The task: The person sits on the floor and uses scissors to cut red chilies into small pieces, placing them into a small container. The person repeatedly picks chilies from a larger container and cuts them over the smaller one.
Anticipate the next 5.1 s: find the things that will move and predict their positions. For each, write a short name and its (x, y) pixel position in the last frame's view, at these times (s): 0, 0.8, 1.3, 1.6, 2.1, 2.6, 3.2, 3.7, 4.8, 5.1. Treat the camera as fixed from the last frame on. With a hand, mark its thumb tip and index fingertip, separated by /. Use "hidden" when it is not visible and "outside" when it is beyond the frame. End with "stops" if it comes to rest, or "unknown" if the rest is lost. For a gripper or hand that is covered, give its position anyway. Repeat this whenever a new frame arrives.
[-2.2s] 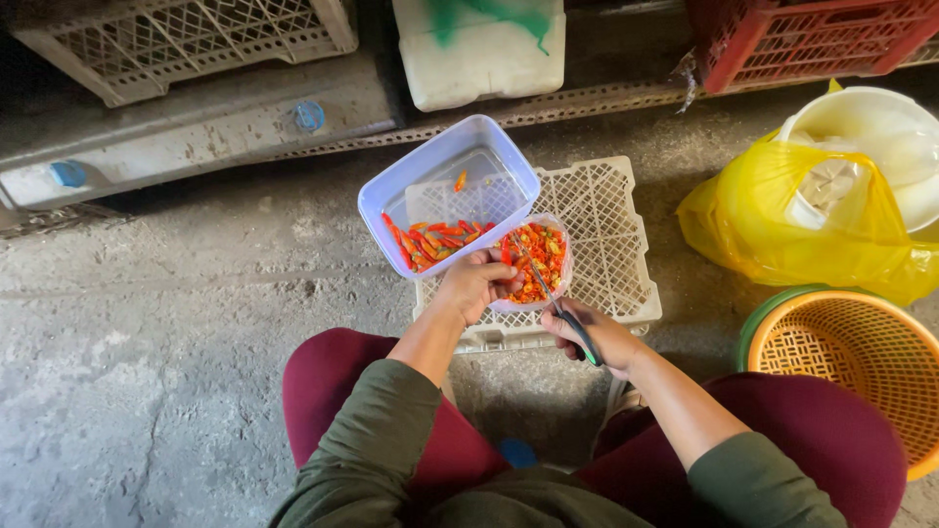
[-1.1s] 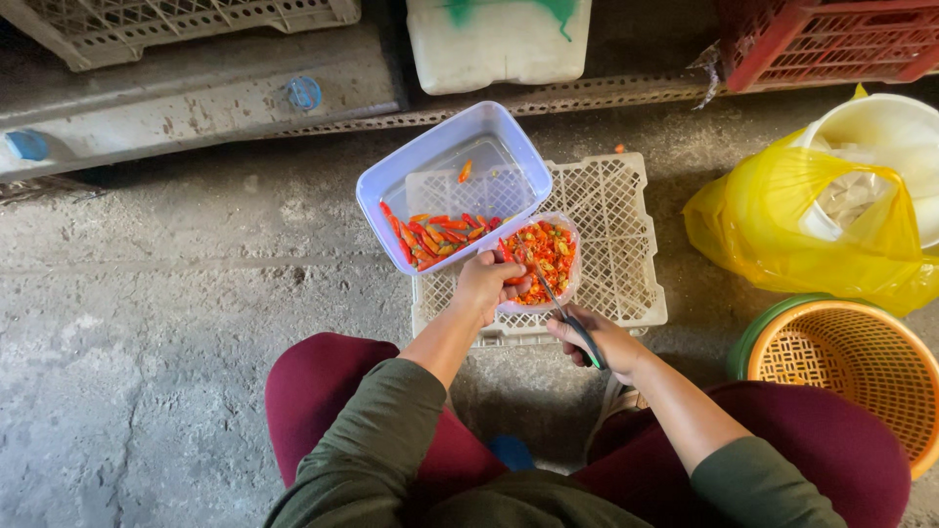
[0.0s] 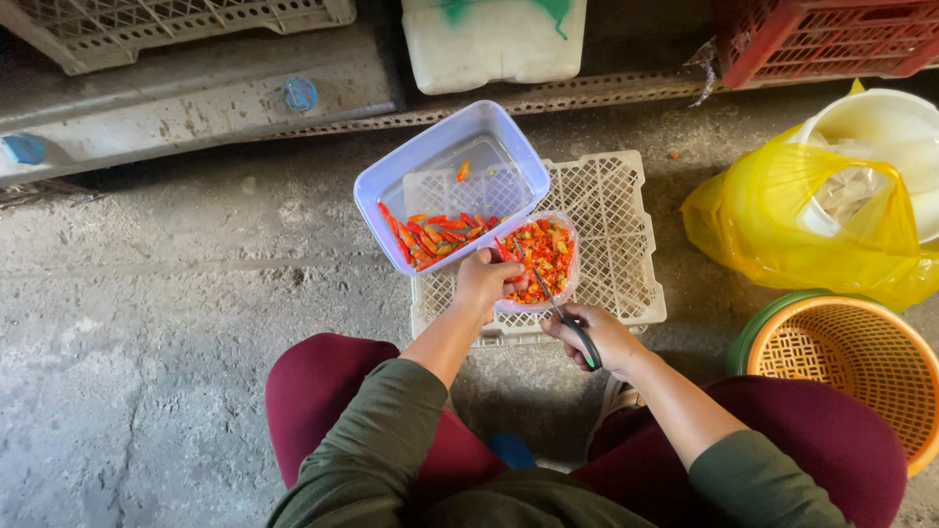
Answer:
handful of red chilies: (505, 260) (499, 258) (501, 258) (500, 258) (502, 258) (514, 265) (516, 279) stops

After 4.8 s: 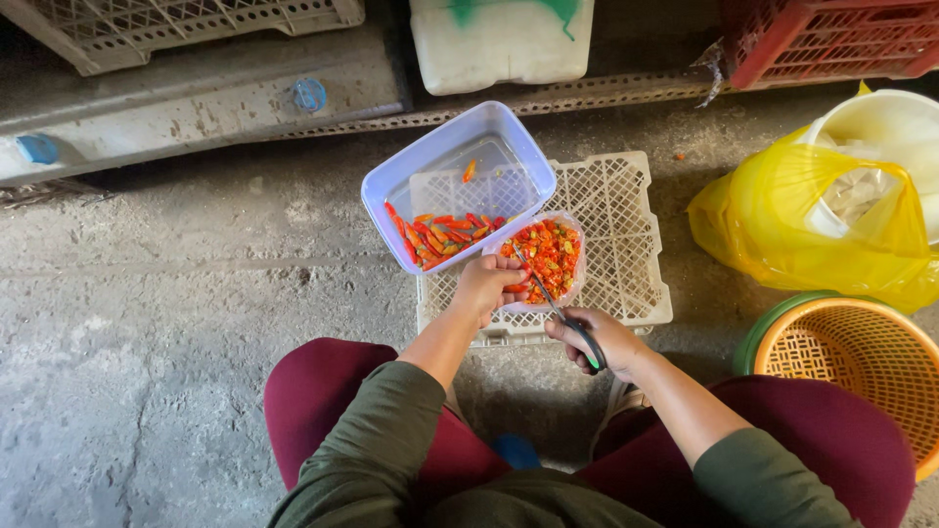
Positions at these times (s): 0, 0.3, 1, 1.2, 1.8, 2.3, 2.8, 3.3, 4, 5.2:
black and green scissors: (562, 315) (563, 314) (559, 312) (557, 313) (556, 314) (558, 314) (561, 318) (568, 314) (587, 322) (568, 314)
handful of red chilies: (516, 276) (517, 276) (517, 275) (517, 275) (517, 274) (517, 273) (512, 266) (507, 264) (502, 250) (522, 269)
left hand: (521, 272)/(520, 268) (526, 275)/(523, 274) (524, 272)/(523, 269) (525, 272)/(523, 269) (524, 272)/(523, 269) (523, 267)/(521, 266) (524, 268)/(514, 263) (501, 260)/(508, 255) (509, 255)/(504, 246) (530, 274)/(528, 268)
right hand: (546, 324)/(555, 338) (547, 324)/(548, 329) (544, 322)/(547, 331) (542, 320)/(548, 332) (542, 323)/(547, 332) (542, 322)/(549, 333) (543, 327)/(551, 336) (546, 319)/(557, 332) (567, 327)/(578, 342) (552, 321)/(560, 333)

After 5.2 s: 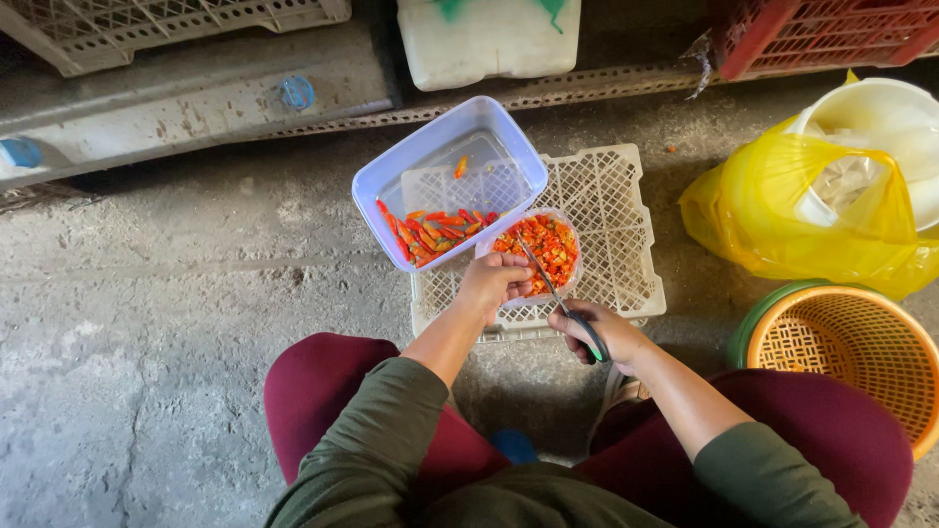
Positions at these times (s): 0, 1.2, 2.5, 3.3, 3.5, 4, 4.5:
left hand: (526, 271)/(524, 265) (523, 270)/(523, 262) (523, 266)/(522, 263) (524, 267)/(521, 262) (521, 265)/(510, 258) (444, 211)/(437, 197) (460, 206)/(459, 204)

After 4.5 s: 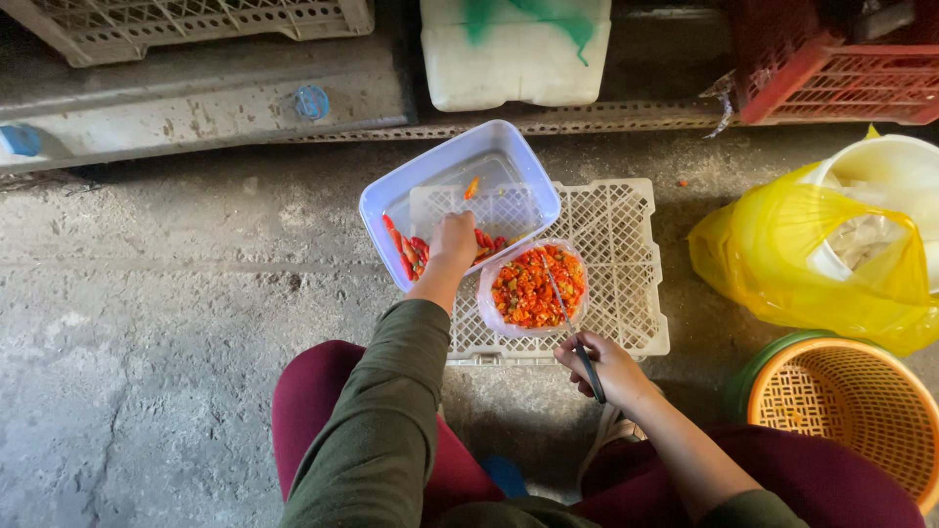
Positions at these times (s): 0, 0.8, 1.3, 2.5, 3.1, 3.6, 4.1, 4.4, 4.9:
handful of red chilies: (461, 249) (511, 264) (517, 292) (516, 302) stops
left hand: (469, 227)/(469, 224) (535, 274)/(528, 262) (517, 287)/(515, 278) (524, 302)/(524, 294) (520, 294)/(518, 288) (520, 294)/(518, 289) (520, 293)/(517, 288) (526, 300)/(523, 295) (520, 291)/(515, 287)

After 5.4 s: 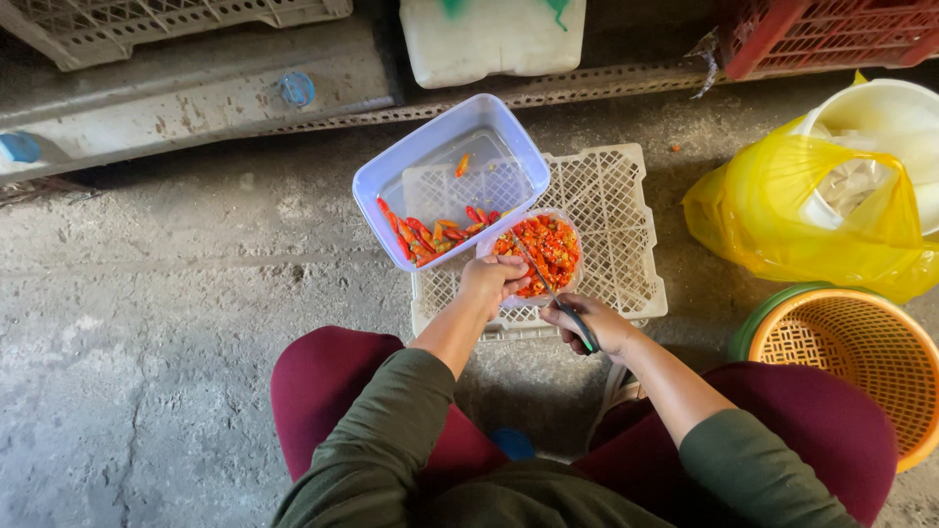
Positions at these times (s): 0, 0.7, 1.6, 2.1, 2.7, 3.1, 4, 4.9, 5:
black and green scissors: (555, 301) (555, 302) (556, 303) (560, 306) (558, 303) (575, 298) (569, 278) (564, 306) (561, 303)
orange chili: (462, 164) (462, 164) (462, 164) (462, 164) (462, 164) (462, 164) (518, 180) (522, 259) (524, 261)
left hand: (520, 266)/(518, 261) (519, 261)/(515, 256) (518, 259)/(515, 254) (514, 258)/(509, 249) (525, 262)/(517, 255) (487, 200)/(484, 198) (516, 198)/(513, 188) (523, 267)/(521, 264) (525, 272)/(522, 269)
right hand: (541, 309)/(547, 320) (539, 310)/(547, 319) (540, 315)/(548, 323) (540, 318)/(549, 323) (543, 316)/(550, 324) (554, 305)/(562, 312) (555, 287)/(556, 296) (549, 316)/(552, 323) (548, 315)/(550, 322)

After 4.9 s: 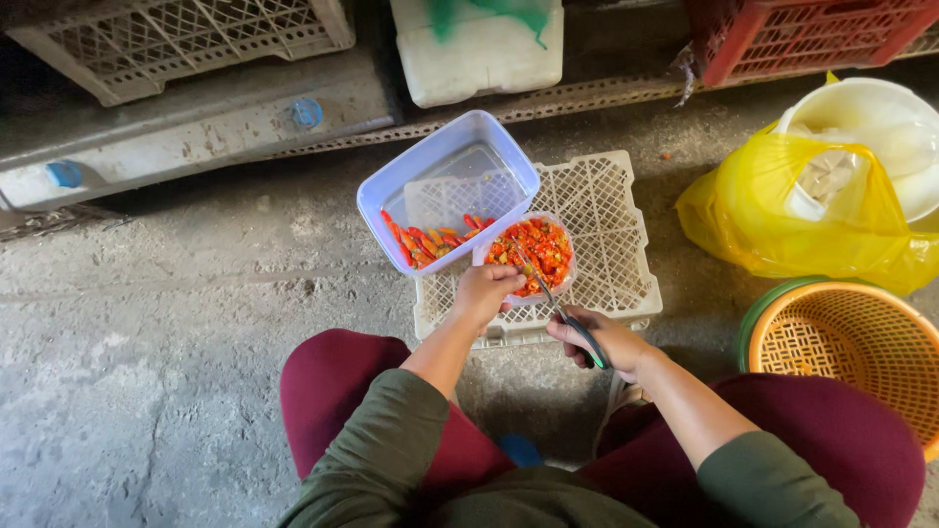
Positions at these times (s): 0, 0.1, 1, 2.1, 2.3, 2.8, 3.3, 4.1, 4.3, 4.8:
small bunch of red chilies: (474, 223) (474, 223) (474, 223) (474, 223) (474, 223) (474, 223) (474, 223) (474, 223) (478, 214) (486, 193)
left hand: (523, 279)/(521, 276) (525, 283)/(523, 281) (522, 280)/(517, 277) (522, 279)/(517, 276) (519, 277)/(516, 276) (521, 277)/(518, 275) (521, 275)/(517, 275) (484, 236)/(483, 216) (499, 229)/(508, 215) (502, 213)/(504, 207)

